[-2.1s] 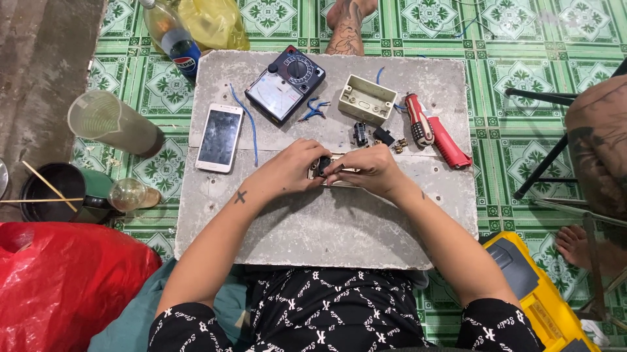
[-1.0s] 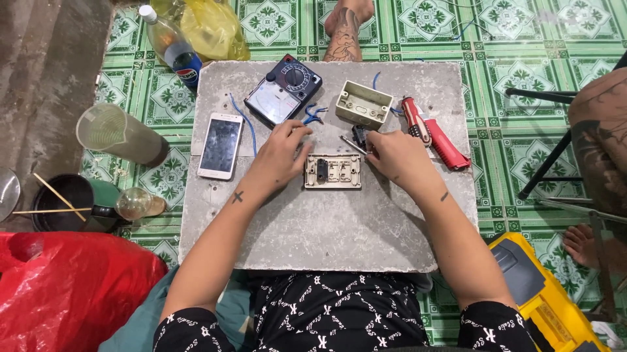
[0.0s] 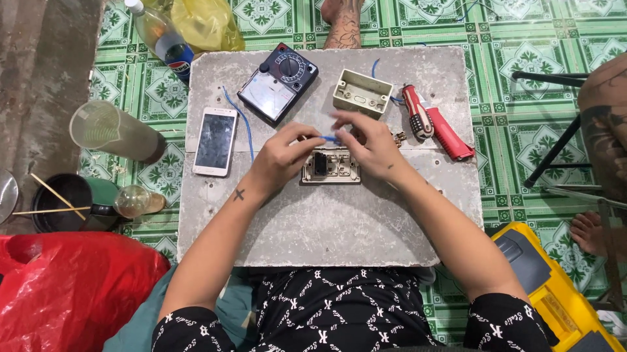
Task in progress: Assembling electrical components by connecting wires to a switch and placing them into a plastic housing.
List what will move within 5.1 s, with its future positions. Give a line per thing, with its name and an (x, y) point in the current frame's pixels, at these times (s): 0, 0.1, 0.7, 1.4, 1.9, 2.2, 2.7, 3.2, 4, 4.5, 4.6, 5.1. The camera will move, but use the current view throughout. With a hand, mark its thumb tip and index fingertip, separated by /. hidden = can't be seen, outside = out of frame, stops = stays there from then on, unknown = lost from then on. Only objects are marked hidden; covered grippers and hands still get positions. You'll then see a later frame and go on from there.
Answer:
short blue wire: (328, 139) (328, 140) (326, 133) (334, 133) (330, 138) (322, 140) (327, 129) (336, 140) (335, 144) (340, 158) (333, 163) (331, 167)
short blue wire: (330, 140) (331, 141) (326, 131) (317, 115) stops
left hand: (314, 141)/(324, 140) (315, 142)/(324, 143) (311, 132)/(313, 130) (314, 138)/(320, 135) (310, 133)/(315, 131) (314, 133)/(319, 135) (308, 130)/(318, 128) (319, 139)/(327, 137) (319, 144)/(327, 146) (310, 149)/(320, 150) (308, 150)/(318, 151) (312, 162)/(321, 154)
right hand: (338, 134)/(331, 115) (338, 137)/(331, 124) (345, 135)/(341, 132) (333, 140)/(335, 116) (330, 143)/(335, 138) (329, 148)/(330, 152) (336, 156)/(346, 133) (334, 144)/(326, 133) (340, 139)/(337, 143) (333, 156)/(330, 156) (330, 161)/(325, 158) (331, 166)/(325, 165)

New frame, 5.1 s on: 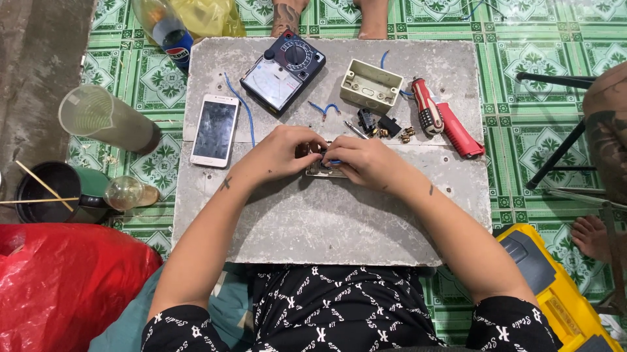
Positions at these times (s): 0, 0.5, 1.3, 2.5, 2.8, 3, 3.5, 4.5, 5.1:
thin metal tester screwdriver: (358, 132) (358, 132) (359, 133) (347, 168) stops
short blue wire: (334, 162) (333, 164) (333, 155) (331, 150) (331, 150) (331, 154) stops
right hand: (335, 161)/(328, 161) (336, 161)/(329, 162) (373, 143)/(381, 143) (360, 174)/(353, 169) (360, 175)/(353, 170) (360, 174)/(354, 169) (359, 171)/(354, 167) (352, 169)/(355, 162) (351, 168)/(355, 165)

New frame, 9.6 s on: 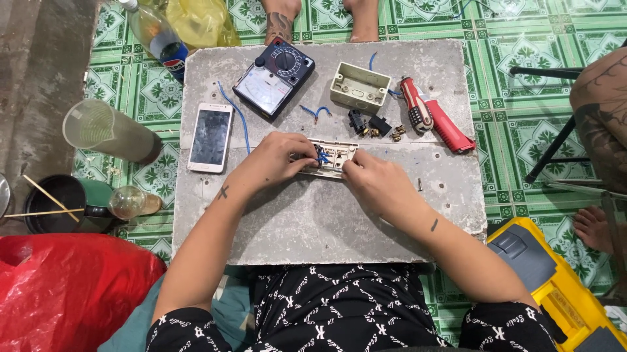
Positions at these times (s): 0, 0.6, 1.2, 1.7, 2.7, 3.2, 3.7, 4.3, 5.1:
right hand: (348, 172)/(353, 171) (349, 172)/(355, 169) (355, 169)/(357, 162) (359, 166)/(362, 160) (352, 168)/(358, 164) (348, 173)/(354, 160) (352, 166)/(355, 166) (352, 164)/(356, 166) (351, 172)/(362, 178)

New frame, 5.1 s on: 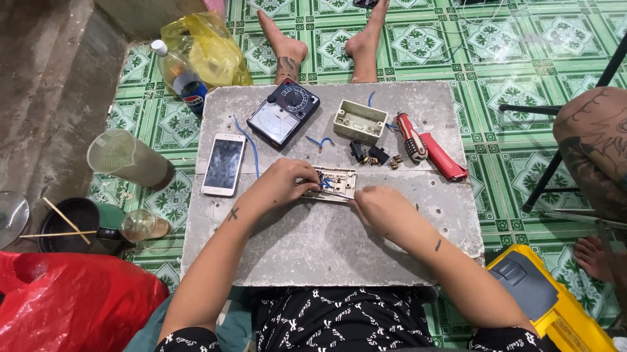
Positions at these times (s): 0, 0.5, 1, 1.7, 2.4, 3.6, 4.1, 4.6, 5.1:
cream switch plate with black module: (328, 184) (328, 186) (328, 186) (328, 185) (330, 189) (328, 190) (329, 191) (329, 196) (333, 211)
thin metal tester screwdriver: (346, 198) (347, 199) (345, 198) (344, 197) (347, 199) (343, 196) (340, 196) (361, 170) hidden
short blue wire: (326, 183) (325, 183) (325, 183) (327, 183) (326, 186) (326, 187) (326, 186) (326, 197) (328, 212)
left hand: (314, 186)/(319, 184) (314, 186)/(319, 185) (312, 187)/(317, 186) (312, 187)/(319, 186) (314, 191)/(318, 187) (313, 190)/(319, 188) (315, 191)/(319, 189) (314, 201)/(316, 200) (316, 214)/(321, 209)
right hand: (354, 202)/(364, 208) (356, 204)/(362, 207) (354, 201)/(361, 205) (352, 205)/(359, 207) (349, 203)/(363, 206) (348, 200)/(363, 202) (348, 196)/(356, 210) (373, 174)/(379, 172) (338, 158)/(341, 149)

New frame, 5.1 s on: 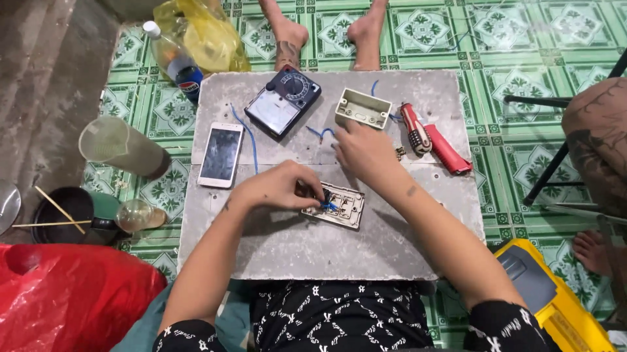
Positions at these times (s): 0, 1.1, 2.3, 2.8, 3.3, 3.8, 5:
cream switch plate with black module: (334, 204) (333, 194) stops
short blue wire: (329, 205) (326, 189) (326, 189) (326, 197) (331, 193) stops
short blue wire: (320, 132) (327, 145) (334, 148) (331, 171) (327, 172) (333, 168) (332, 170)
left hand: (316, 207)/(321, 202) (323, 146)/(325, 134) (329, 156)/(334, 156) (317, 212)/(319, 173) (323, 209)/(325, 173) (322, 208)/(323, 176) (320, 181)/(321, 178)
right hand: (339, 146)/(343, 137) (334, 153)/(335, 150) (339, 150)/(337, 145) (340, 170)/(341, 167) (335, 173)/(335, 172) (332, 174)/(332, 174) (358, 166)/(363, 161)

